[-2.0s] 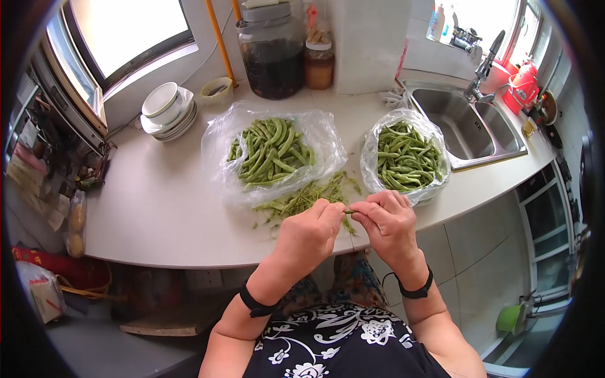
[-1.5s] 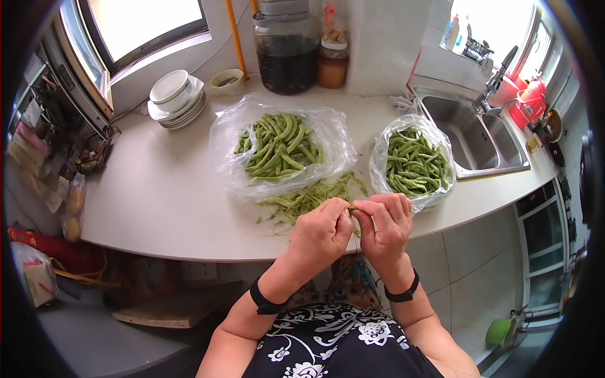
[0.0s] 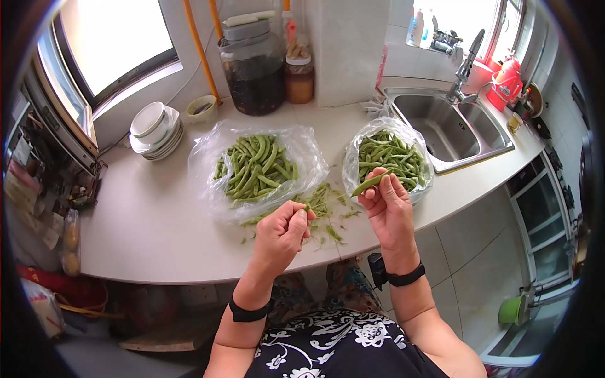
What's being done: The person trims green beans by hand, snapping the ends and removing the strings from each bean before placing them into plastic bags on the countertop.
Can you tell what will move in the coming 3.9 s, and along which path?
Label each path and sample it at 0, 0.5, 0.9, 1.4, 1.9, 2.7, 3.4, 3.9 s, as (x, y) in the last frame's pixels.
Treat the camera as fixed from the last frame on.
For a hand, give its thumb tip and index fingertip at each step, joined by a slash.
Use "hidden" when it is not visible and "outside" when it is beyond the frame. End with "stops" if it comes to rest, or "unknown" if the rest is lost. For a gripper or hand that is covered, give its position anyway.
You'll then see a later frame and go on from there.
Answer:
green bean: (370, 183) (348, 198) (335, 206) (331, 204) (325, 216) (371, 182) hidden hidden
left hand: (302, 208)/(311, 213) (304, 220)/(294, 206) (311, 200)/(309, 193) (315, 216)/(314, 206) (315, 217)/(316, 216) (284, 210)/(289, 213) (298, 249)/(293, 223) (315, 253)/(315, 231)
right hand: (388, 174)/(377, 167) (352, 184)/(341, 182) (333, 199)/(327, 194) (347, 197)/(346, 186) (338, 216)/(330, 206) (383, 174)/(376, 171) (313, 139)/(305, 120) (413, 164)/(411, 161)

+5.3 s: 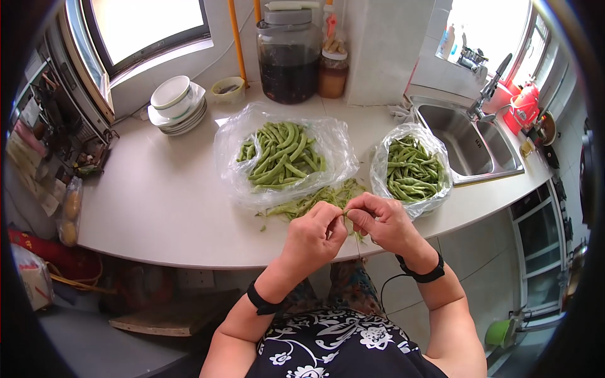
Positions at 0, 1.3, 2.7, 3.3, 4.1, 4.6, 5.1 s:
green bean: (348, 215) (375, 212) (339, 222) (355, 213) (321, 147) hidden hidden
left hand: (341, 216)/(339, 215) (313, 218)/(313, 220) (332, 219)/(329, 222) (324, 214)/(331, 223) (322, 239)/(315, 223) (319, 236)/(320, 225) (318, 234)/(318, 227)
right hand: (348, 212)/(348, 209) (364, 188)/(355, 182) (349, 220)/(339, 210) (367, 193)/(364, 186) (327, 132)/(328, 125) (439, 153)/(436, 147) (413, 178)/(415, 168)

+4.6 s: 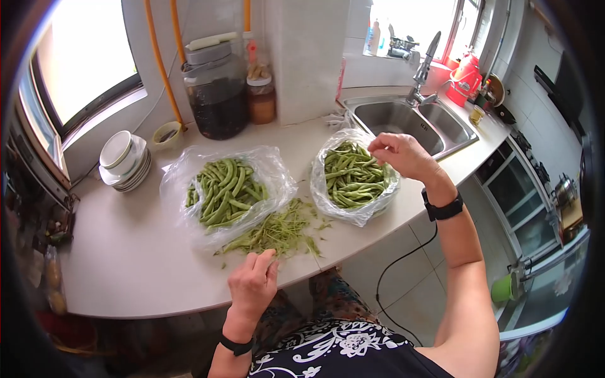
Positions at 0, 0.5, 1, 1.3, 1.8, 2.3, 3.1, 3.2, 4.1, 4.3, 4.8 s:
green bean: hidden hidden hidden hidden hidden hidden hidden (354, 163) (255, 121) (255, 127) (244, 174)
left hand: (276, 261)/(273, 251) (274, 259)/(272, 253) (273, 260)/(269, 254) (274, 262)/(272, 255) (280, 271)/(275, 263) (280, 273)/(277, 265) (324, 230)/(319, 229) (324, 229)/(319, 228) (234, 125)/(242, 127) (239, 132)/(241, 130) (238, 180)/(234, 183)
right hand: (375, 152)/(370, 147) (357, 182)/(357, 172) (365, 196)/(366, 183) (330, 310)/(335, 301) (295, 317)/(299, 309) (293, 312)/(288, 310) (342, 169)/(340, 162) (349, 166)/(348, 159) (260, 123)/(257, 111) (263, 128)/(260, 115) (254, 170)/(247, 162)

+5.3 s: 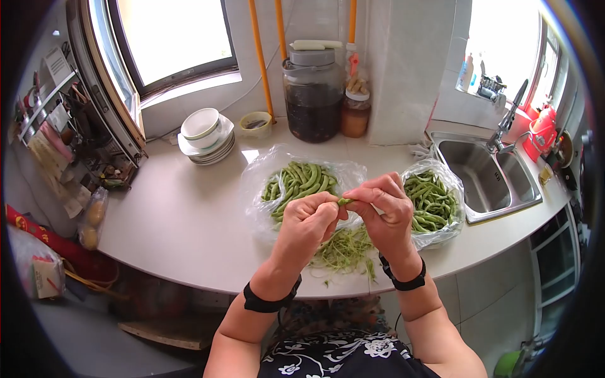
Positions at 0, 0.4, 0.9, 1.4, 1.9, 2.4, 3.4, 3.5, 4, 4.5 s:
green bean: (346, 201) (392, 195) (354, 231) (369, 248) (380, 242) (380, 245) (366, 256) (371, 253) (394, 237) (363, 190)
left hand: (333, 204)/(343, 214) (341, 225)/(350, 235) (344, 226)/(355, 236) (351, 254)/(355, 270) (329, 226)/(335, 238) (356, 254)/(350, 242) (349, 260)/(352, 261) (343, 258)/(348, 262) (322, 252)/(327, 255) (328, 261)/(330, 256)
right hand: (346, 204)/(348, 192) (414, 182)/(401, 176) (351, 257)/(357, 224) (368, 247)/(360, 235) (380, 245)/(379, 244) (379, 245)/(386, 237) (369, 256)/(372, 248) (381, 248)/(381, 240) (409, 230)/(403, 224) (363, 192)/(362, 182)

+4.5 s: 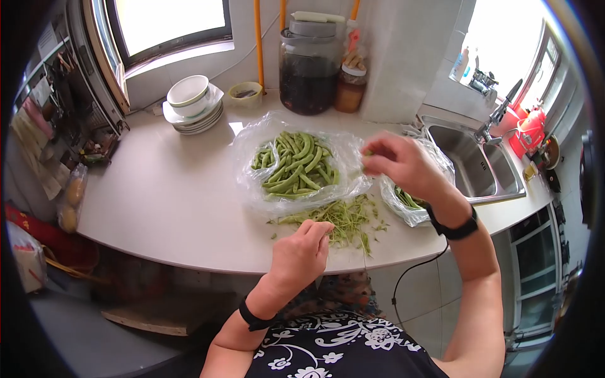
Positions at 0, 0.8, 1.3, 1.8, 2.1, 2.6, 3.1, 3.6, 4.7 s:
large clear plastic bag of green beans: (299, 165) (299, 165) (299, 165) (299, 165) (299, 165) (301, 144) stops
left hand: (327, 234)/(329, 229) (318, 236)/(314, 234) (292, 191)/(289, 191) (304, 195)/(306, 195) (282, 199)/(277, 194) (280, 227)/(270, 206) (327, 256)/(328, 228) (332, 260)/(332, 236) (313, 201)/(301, 178)
right hand: (367, 161)/(365, 151) (305, 173)/(309, 171) (316, 173)/(323, 166) (320, 197)/(325, 187) (314, 163)/(317, 148) (315, 193)/(301, 173) (325, 193)/(315, 185) (416, 178)/(415, 166) (346, 182)/(343, 173)

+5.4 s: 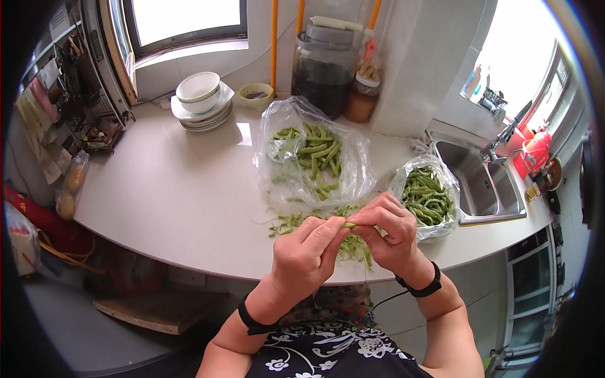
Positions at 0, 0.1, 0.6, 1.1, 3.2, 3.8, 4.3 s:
left hand: (342, 227)/(342, 216) (339, 226)/(339, 218) (334, 216)/(347, 214) (345, 225)/(348, 224) (279, 177)/(270, 136) (339, 256)/(339, 228) (374, 218)/(373, 189)
right hand: (351, 224)/(352, 217) (349, 228)/(351, 220) (361, 210)/(353, 210) (359, 222)/(360, 216) (475, 247)/(475, 241) (429, 207)/(427, 203) (413, 184)/(411, 179)

